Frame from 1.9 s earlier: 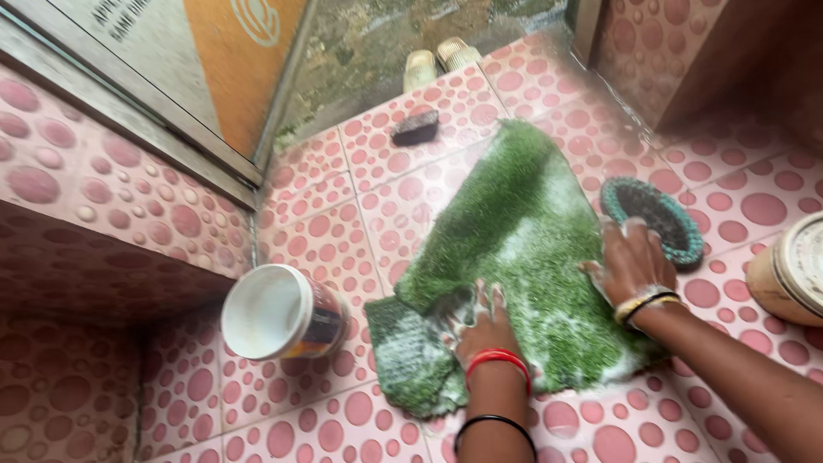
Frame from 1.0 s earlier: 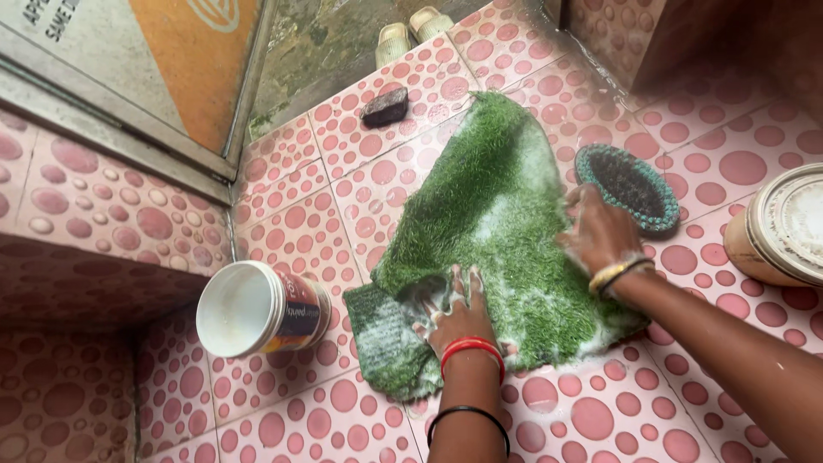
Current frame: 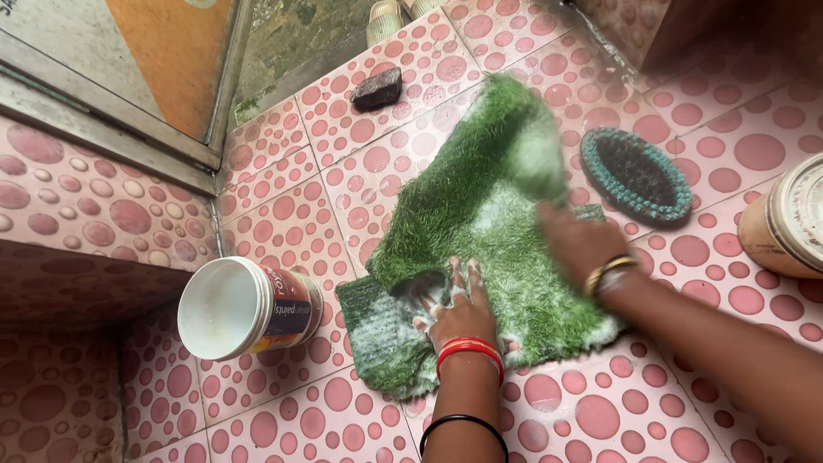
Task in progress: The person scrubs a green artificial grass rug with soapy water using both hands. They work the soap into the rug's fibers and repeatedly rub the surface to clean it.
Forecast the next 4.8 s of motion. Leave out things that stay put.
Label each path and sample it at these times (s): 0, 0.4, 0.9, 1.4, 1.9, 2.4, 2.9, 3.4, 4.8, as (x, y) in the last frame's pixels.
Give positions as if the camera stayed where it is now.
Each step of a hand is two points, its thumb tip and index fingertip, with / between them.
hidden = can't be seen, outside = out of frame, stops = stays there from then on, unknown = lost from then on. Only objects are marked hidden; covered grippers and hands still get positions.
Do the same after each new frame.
left hand: (515, 348)/(465, 260) (493, 313)/(464, 272) (472, 303)/(462, 282) (470, 306)/(458, 261) unknown
right hand: (562, 229)/(545, 199) (487, 272)/(478, 255) (485, 274)/(475, 258) (515, 252)/(501, 234) (551, 236)/(543, 228) (559, 244)/(551, 227) (568, 230)/(569, 227) (572, 248)/(577, 236) (512, 277)/(512, 269)

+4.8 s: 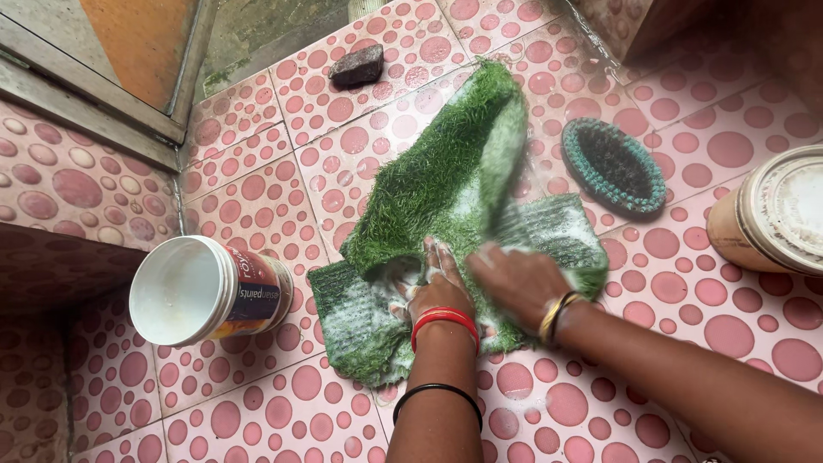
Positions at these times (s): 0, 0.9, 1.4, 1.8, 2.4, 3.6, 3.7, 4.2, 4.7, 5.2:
green artificial grass rug: (457, 229) (460, 222) (459, 223) (459, 226) (468, 224) (474, 231) (476, 234) (469, 238) (487, 251) (496, 254)
left hand: (462, 301)/(438, 242) (478, 320)/(435, 242) (485, 328)/(434, 242) unknown
right hand: (491, 264)/(491, 256) (524, 229)/(525, 228) (536, 229)/(536, 229) (545, 233)/(540, 228) (598, 244)/(610, 235) (516, 268)/(525, 214) (507, 271)/(532, 212) (543, 274)/(540, 239) (509, 325)/(499, 304) (511, 320)/(495, 293)

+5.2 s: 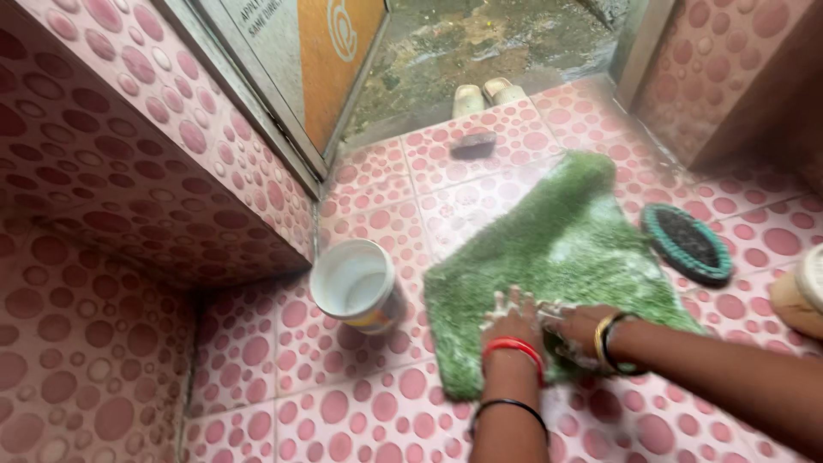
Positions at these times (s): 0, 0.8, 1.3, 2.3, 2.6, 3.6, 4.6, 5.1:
green artificial grass rug: (556, 279) (548, 259) (534, 257) (533, 247) stops
left hand: (538, 333)/(528, 283) (515, 365)/(495, 307) (488, 357)/(468, 302) (472, 335)/(462, 280) (466, 332)/(463, 274) (462, 326)/(451, 263) stops
right hand: (567, 347)/(547, 319) (510, 328)/(508, 283) (482, 327)/(494, 274) (509, 298)/(545, 255) (540, 265)/(587, 224) (488, 328)/(494, 270) (511, 312)/(535, 274) (564, 286)/(601, 237)

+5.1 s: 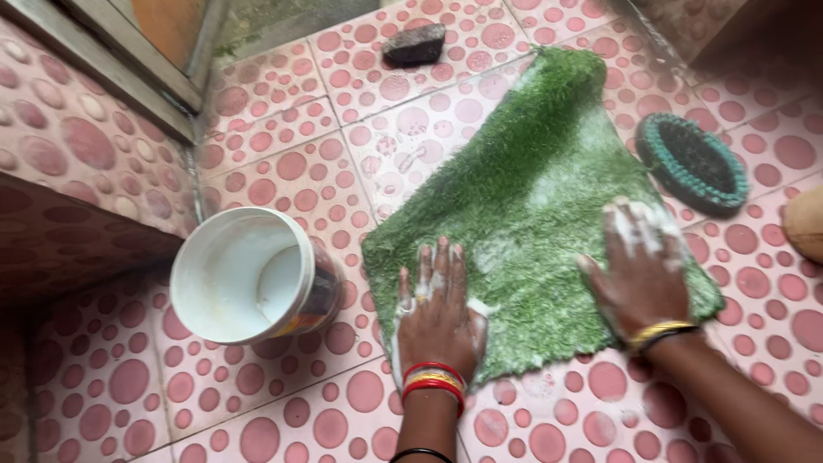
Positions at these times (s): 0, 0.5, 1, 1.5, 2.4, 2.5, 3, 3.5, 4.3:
right hand: (573, 257)/(606, 202) (570, 248)/(593, 196) (483, 318)/(497, 259) (590, 252)/(617, 198) (607, 260)/(638, 212) (573, 285)/(618, 236) (520, 262)/(523, 206) (520, 304)/(550, 248) (555, 287)/(590, 237)

